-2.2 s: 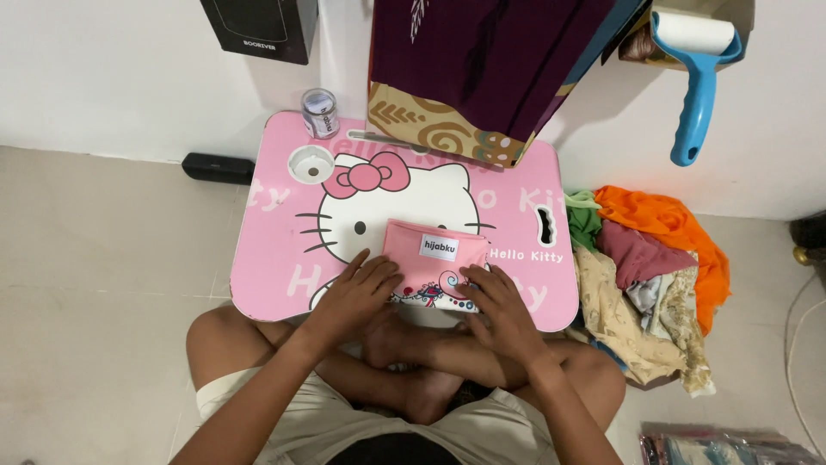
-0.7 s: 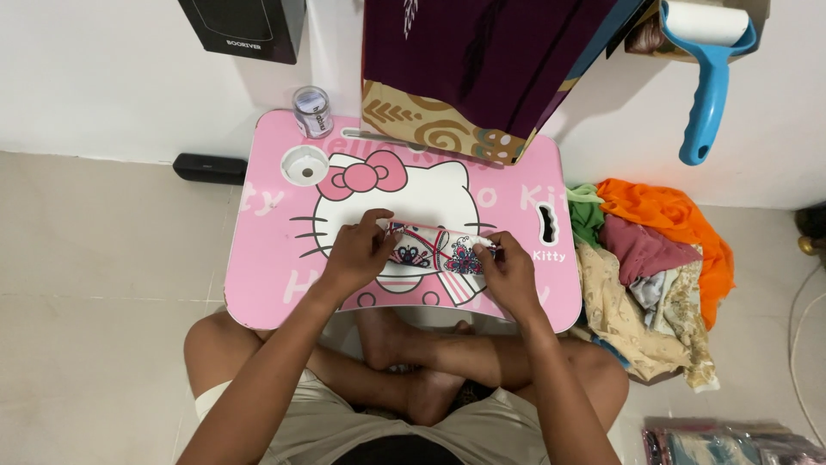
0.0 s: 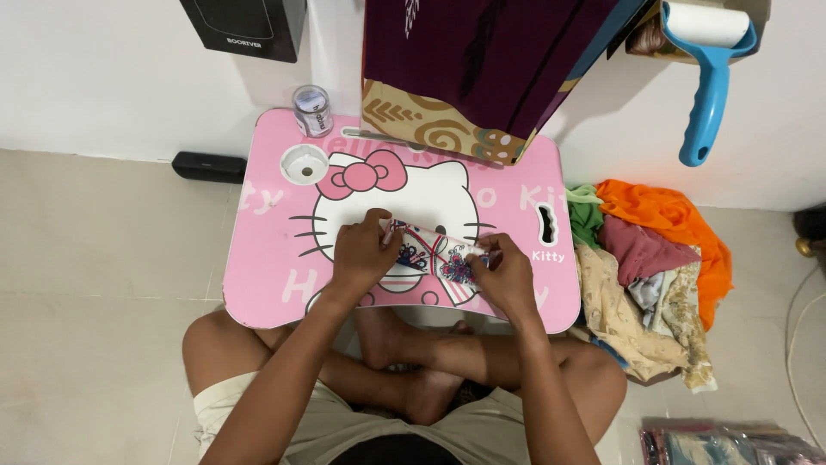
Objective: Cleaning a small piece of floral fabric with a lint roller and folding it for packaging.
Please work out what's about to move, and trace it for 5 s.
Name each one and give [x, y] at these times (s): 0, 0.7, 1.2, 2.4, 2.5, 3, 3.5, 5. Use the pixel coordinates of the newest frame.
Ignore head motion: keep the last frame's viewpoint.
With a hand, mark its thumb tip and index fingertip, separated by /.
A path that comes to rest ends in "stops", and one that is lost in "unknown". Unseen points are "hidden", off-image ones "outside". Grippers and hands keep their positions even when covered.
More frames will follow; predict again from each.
folded pink and white floral fabric with label: [436, 253] [424, 288] [418, 311] [402, 333] [405, 334] [444, 282] [443, 273] [447, 275]
left hand: [398, 232]/[388, 220] [411, 248]/[400, 241] [413, 264]/[404, 260] [406, 378]/[391, 338] [407, 379]/[392, 337] [396, 294]/[377, 260] outside outside
right hand: [469, 262]/[479, 246] [446, 327]/[463, 309] [434, 355]/[445, 294] [402, 347]/[410, 295] [405, 348]/[415, 293] [446, 296]/[462, 239] [444, 284]/[467, 235] [448, 284]/[471, 235]

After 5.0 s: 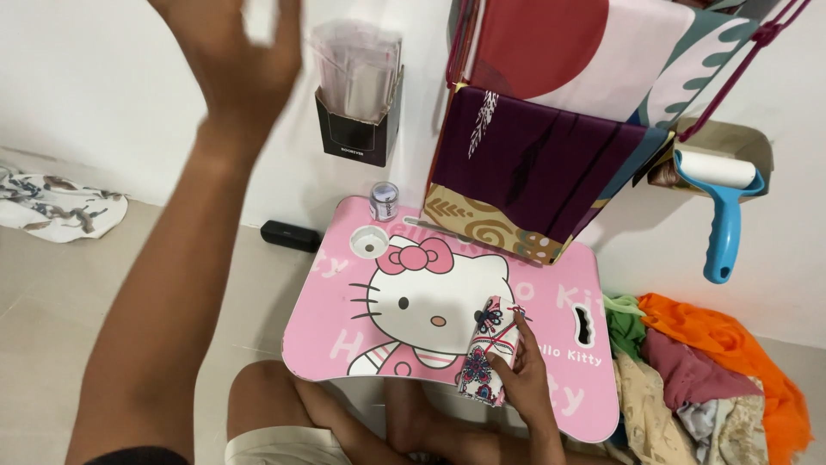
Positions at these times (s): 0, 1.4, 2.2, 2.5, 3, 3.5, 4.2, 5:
folded pink and white floral fabric with label: [490, 350] [513, 348] [509, 350] [508, 348] [506, 384] [456, 446] [447, 439] [448, 406]
clear plastic packaging bag: [314, 41] [433, 330] [412, 372] [420, 398] [428, 350] [434, 339] [433, 345] [438, 375]
left hand: [306, 6]/[298, 9] [398, 341]/[404, 314] [386, 384]/[381, 385] [396, 380]/[395, 383] [402, 355]/[407, 356] [413, 359]/[416, 359] [430, 378]/[432, 377] [431, 380]/[433, 376]
right hand: [491, 359]/[516, 314] [521, 352]/[541, 323] [518, 353]/[539, 322] [514, 352]/[535, 321] [510, 403]/[544, 353] [457, 462]/[482, 396] [447, 457]/[468, 387] [466, 449]/[475, 407]

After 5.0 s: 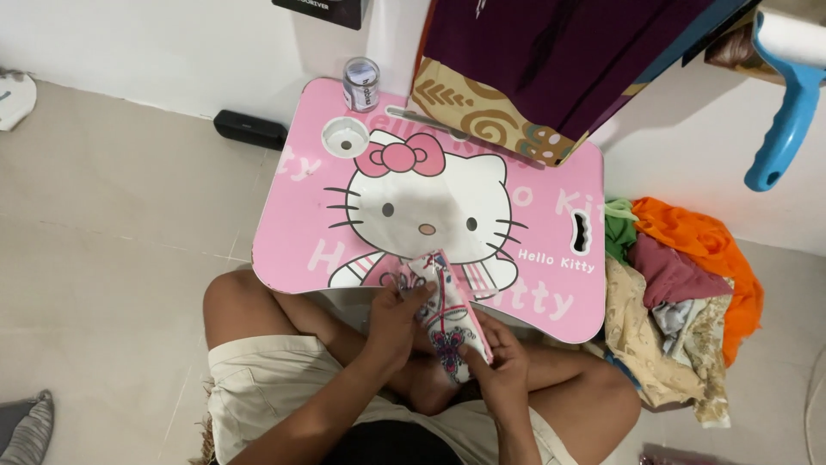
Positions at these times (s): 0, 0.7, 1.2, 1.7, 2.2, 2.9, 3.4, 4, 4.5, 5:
folded pink and white floral fabric with label: [445, 314] [451, 313] [459, 308] [460, 312] [445, 326] [436, 307] [442, 299] [458, 293] stops
clear plastic packaging bag: [436, 284] [456, 313] [471, 314] [476, 323] [465, 337] [457, 326] [462, 323] [475, 308] stops
left hand: [429, 290]/[430, 284] [449, 316]/[455, 314] [458, 324]/[462, 317] [442, 309]/[451, 310] [426, 298]/[445, 293] [408, 274]/[435, 264] [406, 256]/[436, 247] [415, 273]/[442, 255] [418, 270]/[442, 260] [417, 276]/[441, 263]
right hand: [461, 353]/[472, 314] [471, 348]/[478, 312] [485, 345]/[502, 318] [487, 354]/[505, 325] [475, 374]/[500, 333] [461, 366]/[463, 341] [469, 359]/[482, 341] [485, 341]/[502, 313] [482, 344]/[496, 318] [490, 332]/[503, 310]

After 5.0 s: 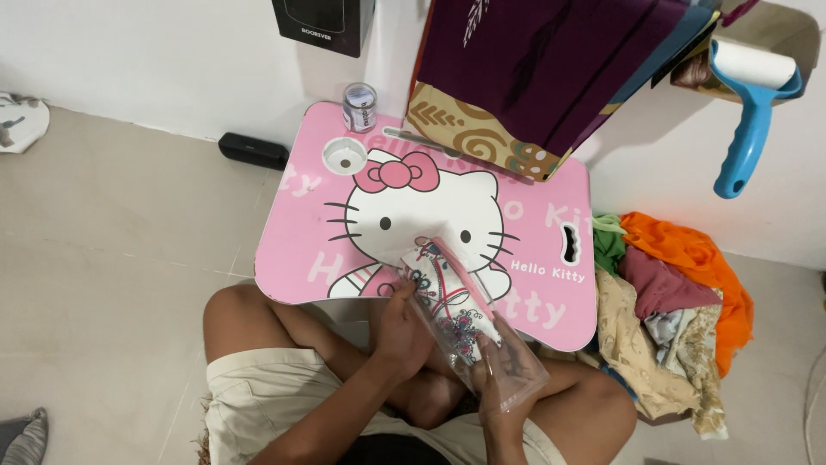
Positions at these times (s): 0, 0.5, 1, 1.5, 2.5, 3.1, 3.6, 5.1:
folded pink and white floral fabric with label: [450, 300] [446, 297] [443, 294] [445, 297] [453, 306] [460, 313] [459, 311] [464, 304]
left hand: [411, 287]/[434, 275] [399, 278]/[429, 263] [403, 275]/[430, 258] [410, 274]/[435, 260] [403, 266]/[433, 259] [429, 279]/[443, 272] [437, 286]/[436, 258] [447, 294]/[435, 256]
right hand: [482, 340]/[494, 318] [469, 353]/[484, 320] [464, 354]/[469, 331] [463, 359]/[469, 334] [436, 386]/[439, 339] [452, 346]/[445, 309] [436, 366]/[444, 306] [469, 310]/[461, 282]

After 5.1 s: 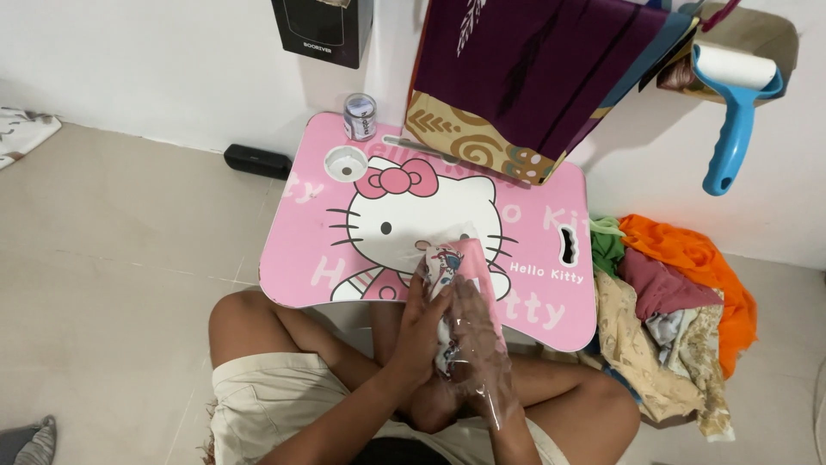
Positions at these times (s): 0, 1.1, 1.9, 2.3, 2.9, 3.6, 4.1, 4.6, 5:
folded pink and white floral fabric with label: [462, 305] [459, 313] [462, 322] [455, 321] [449, 320] [459, 318] [454, 318] [450, 305] [453, 306]
left hand: [445, 295]/[433, 259] [445, 299]/[430, 257] [453, 307]/[440, 268] [443, 305]/[439, 277] [417, 291]/[438, 285] [423, 283]/[438, 284] [412, 276]/[428, 286] [412, 275]/[425, 286] [418, 277]/[447, 287]
right hand: [468, 312]/[459, 284] [478, 312]/[467, 290] [435, 351]/[442, 294] [439, 368]/[439, 316] [434, 362]/[427, 322] [441, 360]/[439, 319] [443, 360]/[442, 322] [445, 348]/[435, 305] [435, 360]/[433, 300]

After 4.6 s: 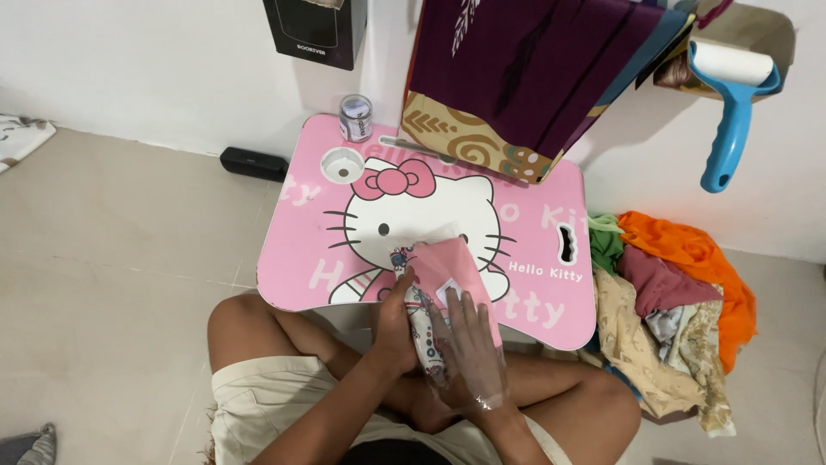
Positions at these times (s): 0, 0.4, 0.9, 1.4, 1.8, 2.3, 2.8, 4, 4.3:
folded pink and white floral fabric with label: [448, 304] [451, 304] [455, 304] [447, 282] [482, 278] [488, 254] [488, 255] [460, 240] [460, 247]
clear plastic packaging bag: [453, 316] [458, 318] [460, 317] [460, 301] [486, 291] [494, 270] [493, 267] [464, 256] [464, 267]
left hand: [409, 274]/[423, 284] [416, 276]/[445, 285] [426, 294]/[446, 299] [451, 290]/[471, 280] [514, 374]/[508, 323] [508, 318]/[514, 289] [507, 301]/[509, 285] [431, 311]/[422, 281] [438, 300]/[440, 270]
right hand: [443, 347]/[433, 304] [434, 359]/[431, 299] [438, 355]/[432, 304] [469, 327]/[468, 296] [541, 305]/[501, 285] [547, 277]/[518, 267] [526, 305]/[521, 300] [451, 300]/[445, 262] [441, 314]/[443, 280]

